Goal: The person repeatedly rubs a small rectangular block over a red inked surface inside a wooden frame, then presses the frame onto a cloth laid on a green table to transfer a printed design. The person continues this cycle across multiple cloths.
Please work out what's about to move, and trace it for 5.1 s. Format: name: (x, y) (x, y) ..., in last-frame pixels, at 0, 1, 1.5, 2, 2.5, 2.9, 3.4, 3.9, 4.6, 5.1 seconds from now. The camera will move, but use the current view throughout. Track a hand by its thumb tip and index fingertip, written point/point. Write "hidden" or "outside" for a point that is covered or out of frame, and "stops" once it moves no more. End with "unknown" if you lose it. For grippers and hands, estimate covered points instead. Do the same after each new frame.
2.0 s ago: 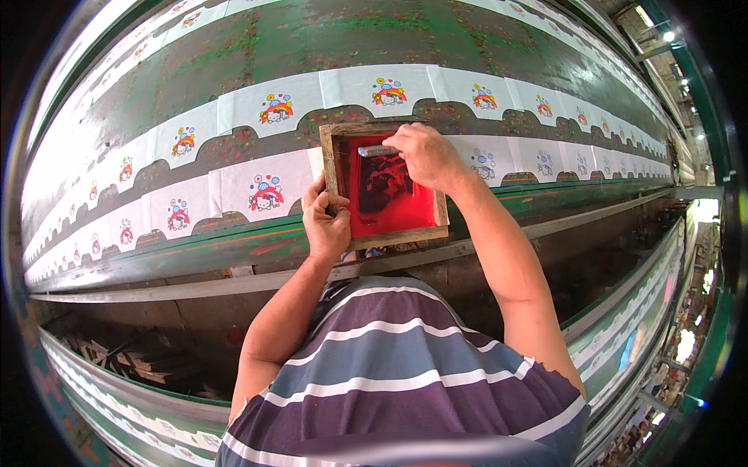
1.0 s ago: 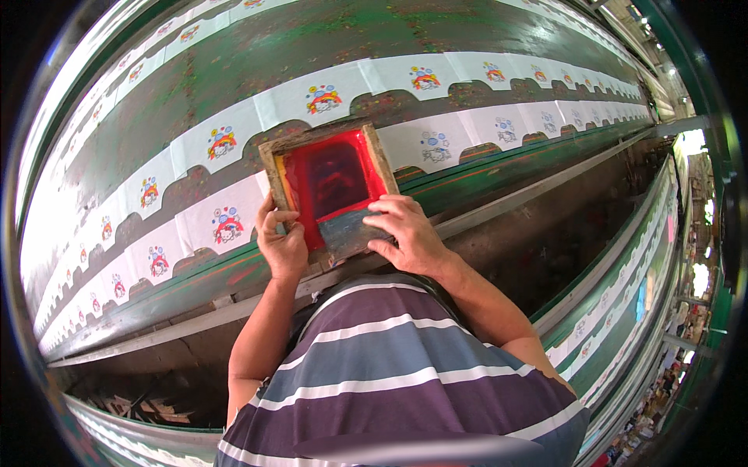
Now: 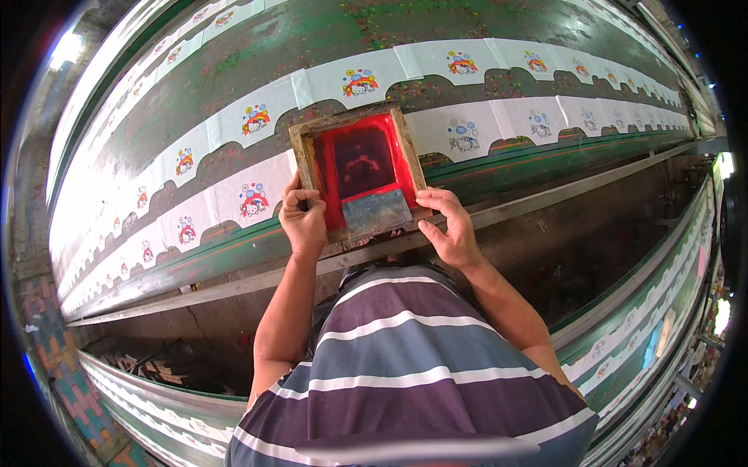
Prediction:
wooden screen frame with red ink: (360, 173) (365, 175) (371, 169) (371, 169) (369, 170) (385, 162) (457, 147) stops
small gray rectangular squeegee block: (376, 212) (372, 203) (360, 132) (367, 160) (375, 217) (402, 209) (474, 191) (472, 192) (476, 188) (455, 107)
left hand: (317, 202)/(316, 196) (328, 204)/(327, 197) (335, 201)/(337, 195) (336, 202)/(337, 195) (334, 202)/(333, 182) (344, 195)/(347, 182) (415, 176)/(420, 166) (413, 179)/(414, 170) (411, 166)/(412, 162) (413, 162)/(412, 151)
right hand: (420, 225)/(420, 202) (394, 200)/(380, 196) (384, 130)/(363, 124) (391, 161)/(370, 155) (389, 235)/(377, 219) (445, 200)/(448, 183) (513, 192)/(513, 174) (517, 194)/(516, 177) (492, 191)/(482, 183) (480, 109)/(462, 103)

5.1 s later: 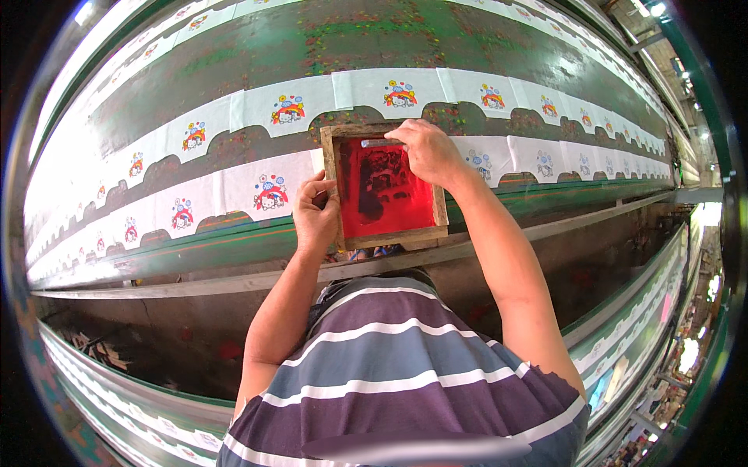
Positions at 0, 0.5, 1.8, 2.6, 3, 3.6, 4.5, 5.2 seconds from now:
wooden screen frame with red ink: (383, 186) (383, 186) (466, 176) (466, 176) (457, 176) (457, 172) (465, 179) (480, 173)
small gray rectangular squeegee block: (382, 142) (386, 221) (496, 214) (495, 215) (502, 214) (499, 207) (489, 196) (513, 212)
left hand: (334, 194)/(334, 184) (333, 196)/(334, 183) (427, 196)/(432, 186) (426, 197)/(429, 188) (426, 196)/(430, 188) (424, 195)/(427, 189) (434, 198)/(439, 194) (445, 194)/(452, 189)
right hand: (409, 146)/(391, 138) (400, 228)/(389, 217) (516, 224)/(518, 209) (518, 225)/(521, 211) (497, 239)/(500, 219) (498, 208)/(488, 202) (494, 206)/(483, 195) (525, 221)/(529, 203)

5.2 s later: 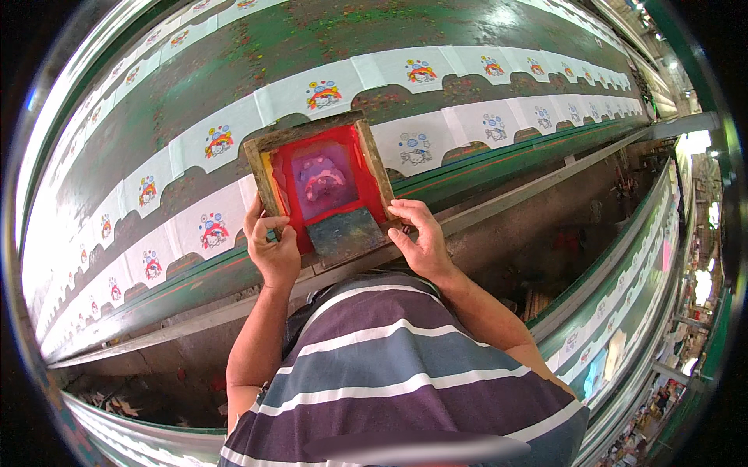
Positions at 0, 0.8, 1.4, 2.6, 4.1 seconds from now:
wooden screen frame with red ink: (323, 190) (409, 160) (400, 163) (616, 151) (410, 168)
small gray rectangular squeegee block: (345, 235) (444, 195) (445, 194) (442, 196) (406, 132)
left hand: (287, 227)/(286, 221) (367, 192)/(368, 186) (367, 194)/(368, 189) (624, 286)/(668, 346) (371, 188)/(373, 179)
right hand: (390, 232)/(391, 209) (475, 207)/(475, 186) (474, 200)/(473, 183) (476, 201)/(475, 193) (433, 129)/(418, 127)

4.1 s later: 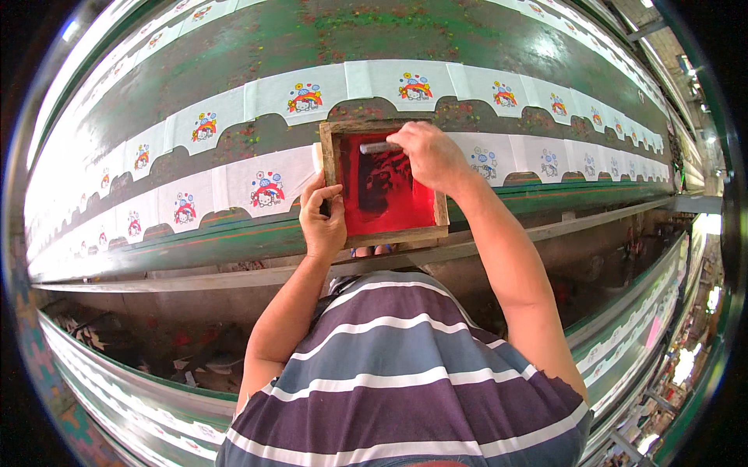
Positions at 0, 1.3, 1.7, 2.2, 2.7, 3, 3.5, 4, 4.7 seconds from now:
wooden screen frame with red ink: (382, 183) (443, 170) (470, 169) (460, 170) (463, 172) (468, 170) (469, 171) (466, 170) (533, 166)
small gray rectangular squeegee block: (381, 147) (455, 213) (478, 212) (491, 211) (483, 210) (478, 167) (478, 173) (484, 210) (539, 203)
left hand: (336, 196)/(339, 188) (400, 188)/(409, 176) (427, 187)/(432, 177) (425, 189)/(429, 178) (429, 190)/(435, 182) (431, 192)/(438, 184) (436, 190)/(442, 184) (432, 187)/(438, 182) (502, 179)/(508, 175)
right hand: (408, 150)/(393, 144) (491, 221)/(496, 206) (518, 224)/(522, 209) (513, 230)/(517, 217) (495, 222)/(492, 211) (501, 168)/(490, 162) (497, 181)/(485, 169) (495, 228)/(494, 211) (565, 213)/(569, 198)

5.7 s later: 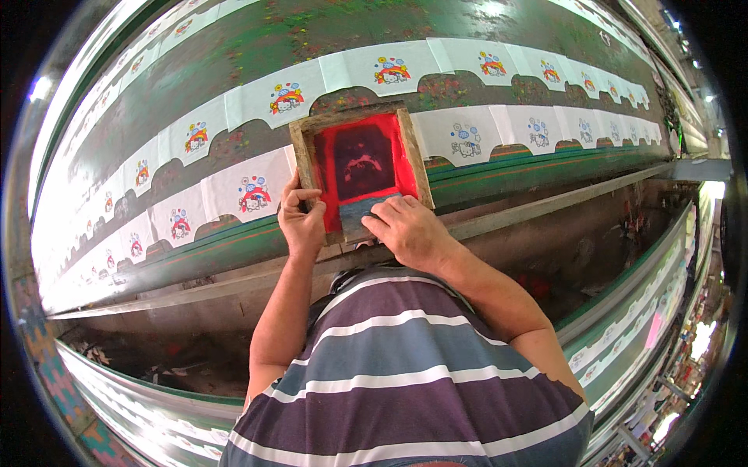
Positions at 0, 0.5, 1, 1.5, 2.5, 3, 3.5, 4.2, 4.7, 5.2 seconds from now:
wooden screen frame with red ink: (362, 170) (366, 172) (365, 172) (360, 170) (459, 151) (451, 152) (456, 153) (462, 153) (458, 153) (468, 149)
small gray rectangular squeegee block: (367, 218) (357, 132) (367, 205) (374, 216) (469, 193) (476, 191) (475, 189) (457, 113) (471, 184) (478, 191)
left hand: (318, 202)/(319, 195) (326, 203)/(328, 194) (325, 201)/(329, 195) (317, 199)/(321, 192) (409, 176)/(412, 169) (410, 175)/(414, 171) (418, 174)/(421, 168) (416, 164)/(420, 157) (414, 165)/(419, 160) (420, 173)/(426, 162)
right hand: (384, 234)/(369, 221) (383, 135)/(364, 128) (382, 215)/(369, 202) (411, 220)/(413, 199) (513, 205)/(515, 187) (494, 214)/(493, 196) (492, 196)/(480, 184) (481, 116)/(463, 108) (485, 189)/(473, 180) (510, 195)/(515, 176)

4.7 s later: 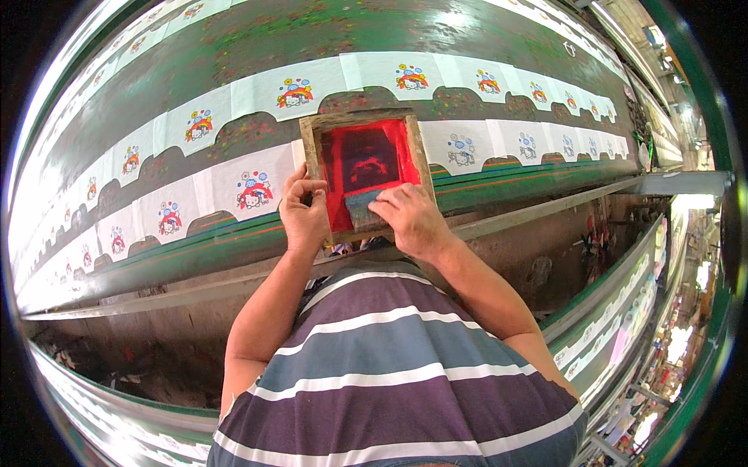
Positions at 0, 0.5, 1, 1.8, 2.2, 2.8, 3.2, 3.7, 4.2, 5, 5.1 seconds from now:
wooden screen frame with red ink: (367, 175) (371, 172) (452, 161) (442, 161) (446, 162) (454, 162) (452, 163) (460, 159) (512, 156) (520, 154) (522, 154)
small gray rectangular squeegee block: (372, 210) (387, 217) (471, 200) (484, 197) (477, 198) (463, 130) (472, 185) (487, 196) (531, 189) (538, 187) (538, 187)
left hand: (319, 189)/(323, 184) (322, 198)/(327, 186) (405, 183)/(412, 174) (405, 184)/(409, 175) (408, 185)/(413, 177) (415, 186)/(421, 176) (415, 185)/(422, 176) (413, 182)/(419, 174) (478, 172)/(485, 167) (484, 170)/(490, 165) (485, 170)/(490, 164)
right hand: (389, 215)/(374, 205) (418, 221)/(423, 201) (496, 209)/(499, 193) (493, 219)/(494, 205) (483, 207)/(472, 197) (479, 136)/(464, 126) (481, 196)/(470, 184) (497, 210)/(501, 193) (546, 196)/(547, 184) (554, 195)/(557, 184) (556, 195)/(559, 184)

